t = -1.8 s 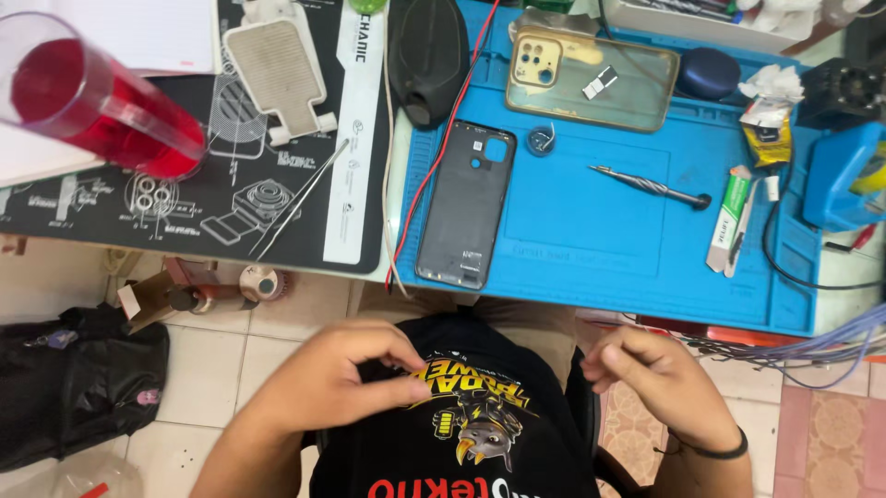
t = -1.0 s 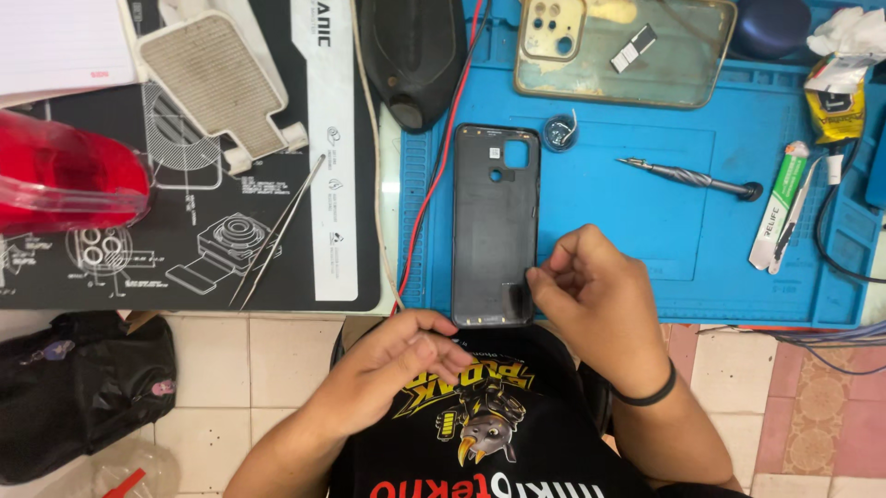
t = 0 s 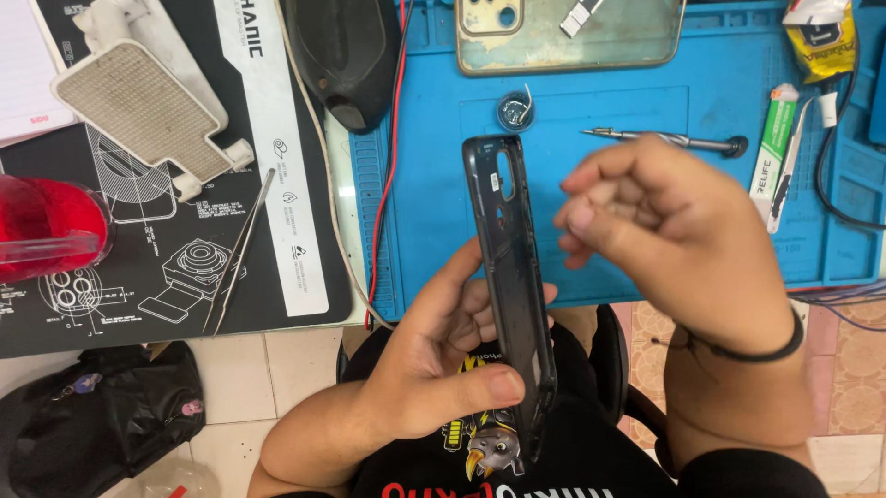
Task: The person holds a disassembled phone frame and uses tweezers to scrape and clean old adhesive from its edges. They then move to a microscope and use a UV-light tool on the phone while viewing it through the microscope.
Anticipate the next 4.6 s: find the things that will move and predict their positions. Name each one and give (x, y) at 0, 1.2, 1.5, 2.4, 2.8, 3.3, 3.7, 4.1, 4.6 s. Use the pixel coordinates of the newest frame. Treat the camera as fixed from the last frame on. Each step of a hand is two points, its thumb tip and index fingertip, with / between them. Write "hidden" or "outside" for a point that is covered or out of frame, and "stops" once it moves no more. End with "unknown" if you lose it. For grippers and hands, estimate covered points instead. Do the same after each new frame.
black phone back cover frame: (514, 284) (539, 300) (534, 297) (190, 405) (199, 393) (425, 244) (444, 231) (450, 238) (490, 249)
long metal tweezers: (242, 246) (242, 246) (242, 246) (228, 251) (290, 227) (681, 259) (774, 263) (760, 232) (561, 194)
left hand: (508, 384)/(490, 235) (550, 406)/(516, 244) (546, 399)/(510, 237) outside/(247, 337) outside/(317, 325) (404, 298)/(426, 204) (446, 292)/(437, 195) (465, 320)/(446, 204) (512, 353)/(482, 213)
right hand: (580, 218)/(578, 190) (558, 210)/(559, 184) (547, 216)/(550, 178) (276, 239)/(240, 227) (341, 226)/(317, 206) (689, 287)/(688, 221) (730, 297)/(703, 249) (719, 242)/(701, 225) (518, 227)/(534, 192)

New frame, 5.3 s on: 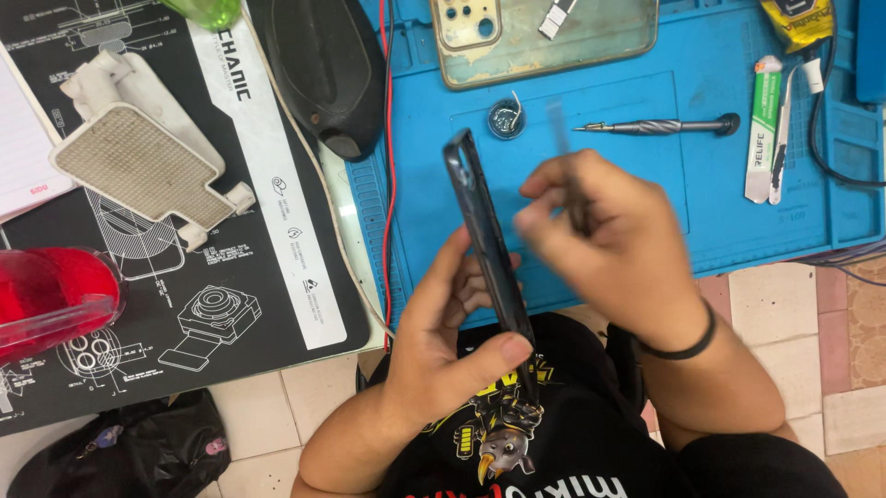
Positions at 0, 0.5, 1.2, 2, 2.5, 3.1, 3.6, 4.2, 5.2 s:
black phone back cover frame: (494, 266) (457, 230) (454, 117) (461, 118) (459, 118) (453, 130) (485, 238) (490, 261) (498, 269)
long metal tweezers: (570, 180) (712, 140) (628, 139) (648, 53) (635, 58) (710, 51) (745, 196) (701, 238) (701, 252)
left hand: (521, 348)/(471, 223) (483, 298)/(431, 195) (496, 166)/(425, 89) (505, 171)/(430, 96) (504, 169)/(428, 94) (496, 181)/(420, 105) (540, 339)/(453, 203) (540, 350)/(454, 213) (549, 366)/(466, 219)
right hand: (531, 217)/(537, 189) (666, 143)/(671, 124) (570, 136)/(589, 111) (580, 94)/(601, 65) (565, 101)/(582, 71) (663, 72)/(674, 52) (701, 198)/(690, 180) (605, 223)/(636, 221) (603, 232)/(631, 230)

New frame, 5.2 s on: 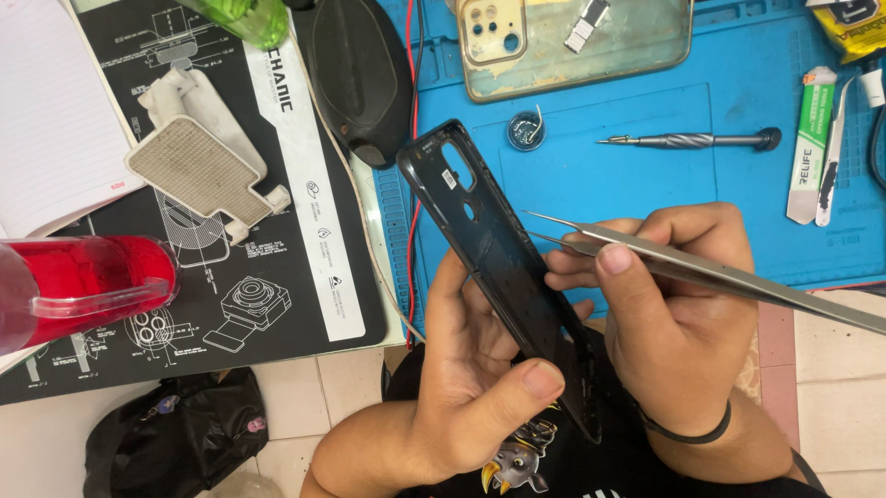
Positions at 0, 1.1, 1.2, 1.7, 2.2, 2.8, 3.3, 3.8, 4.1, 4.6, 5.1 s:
black phone back cover frame: (504, 275) (506, 275) (506, 276) (506, 275) (510, 275) (515, 275) (515, 276) (521, 276) stops
left hand: (546, 373)/(478, 226) (544, 373)/(482, 227) (545, 373)/(483, 228) (546, 370)/(482, 229) (551, 370)/(483, 235) (554, 373)/(484, 234) (555, 374)/(488, 240) stops

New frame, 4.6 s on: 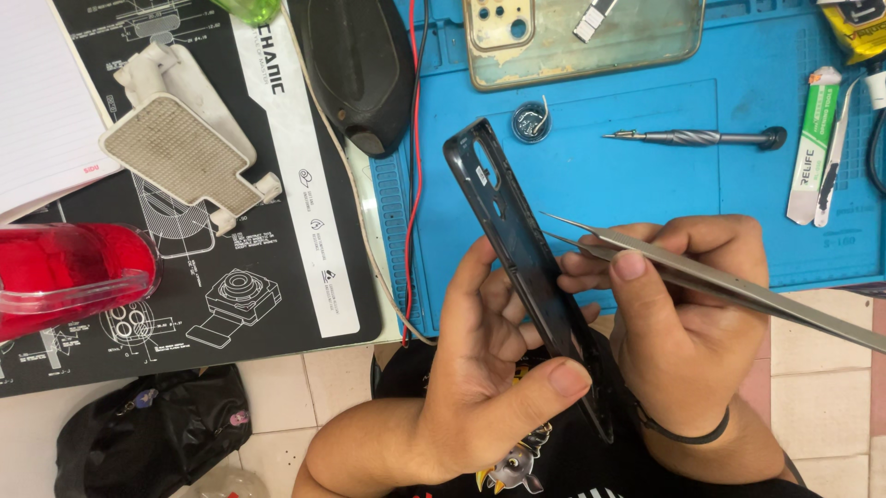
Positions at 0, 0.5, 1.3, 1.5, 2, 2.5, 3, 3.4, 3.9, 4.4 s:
black phone back cover frame: (530, 277) (531, 277) (535, 278) (537, 278) (533, 280) (534, 282) (530, 285) (495, 266) (488, 264) (484, 263)
long metal tweezers: (720, 284) (722, 286) (725, 292) (725, 293) (756, 267) (752, 250) (775, 224) (676, 171) (648, 165) (676, 139)
left hand: (568, 376)/(497, 238) (569, 375)/(498, 237) (572, 378)/(498, 239) (574, 380)/(499, 240) (571, 383)/(500, 239) (576, 383)/(495, 237) (571, 387)/(494, 241) (529, 343)/(468, 225) (520, 341)/(464, 224) (514, 343)/(461, 224)
right hand: (628, 251)/(663, 254) (631, 253)/(665, 255) (631, 258)/(671, 255) (632, 258)/(674, 250) (720, 244)/(736, 239) (703, 230)/(726, 235) (701, 228)/(743, 228) (607, 146)/(633, 145) (575, 133)/(604, 134) (597, 121)/(627, 128)

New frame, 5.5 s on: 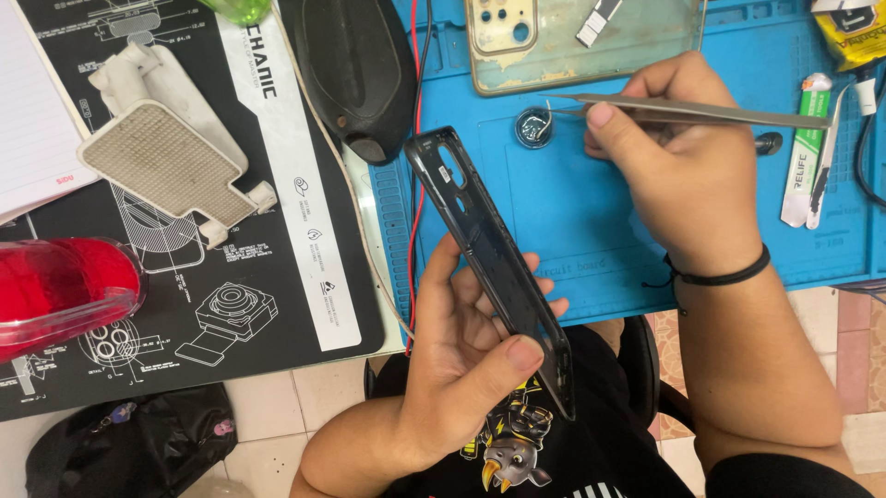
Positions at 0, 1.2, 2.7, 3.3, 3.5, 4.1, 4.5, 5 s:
black phone back cover frame: (493, 268) (561, 307) (589, 335) (587, 336) (589, 338) stops
long metal tweezers: (687, 112) (757, 232) (799, 200) (794, 206) (791, 206) (792, 209) stops
left hand: (524, 351)/(466, 228) (595, 422)/(526, 256) (610, 451)/(554, 279) (608, 459)/(551, 284) (616, 460)/(556, 280) (620, 464)/(561, 283) stops
right hand: (597, 112)/(627, 106) (690, 208)/(711, 212) (736, 208)/(730, 195) (729, 215)/(730, 204) (731, 218)/(734, 203) (734, 218)/(738, 208) (732, 221)/(736, 209) (728, 222)/(732, 211)

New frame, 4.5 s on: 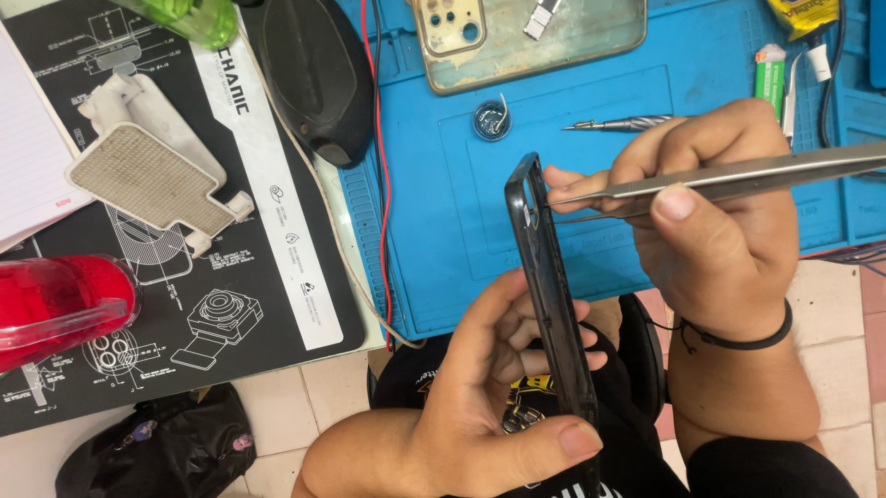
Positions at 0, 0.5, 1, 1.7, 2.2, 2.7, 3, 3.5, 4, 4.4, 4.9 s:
black phone back cover frame: (554, 321) (553, 322) (554, 324) (549, 322) (485, 305) stops
long metal tweezers: (727, 177) (726, 178) (726, 175) (722, 160) (704, 48) (614, 76) (615, 80) (614, 76) (620, 69) (612, 72) (685, 40)
left hand: (582, 442)/(527, 268) (581, 440)/(527, 270) (581, 444)/(530, 272) (575, 444)/(522, 274) (507, 399)/(460, 263) (504, 388)/(466, 257) stops
right hand: (668, 190)/(678, 180) (666, 192)/(676, 181) (674, 192)/(680, 180) (701, 172)/(683, 179) (594, 78)/(622, 68) (532, 111)/(548, 92) (529, 111)/(546, 91) (530, 105)/(546, 87) (533, 102)/(552, 85) (529, 102)/(549, 87) (590, 62)/(604, 53)

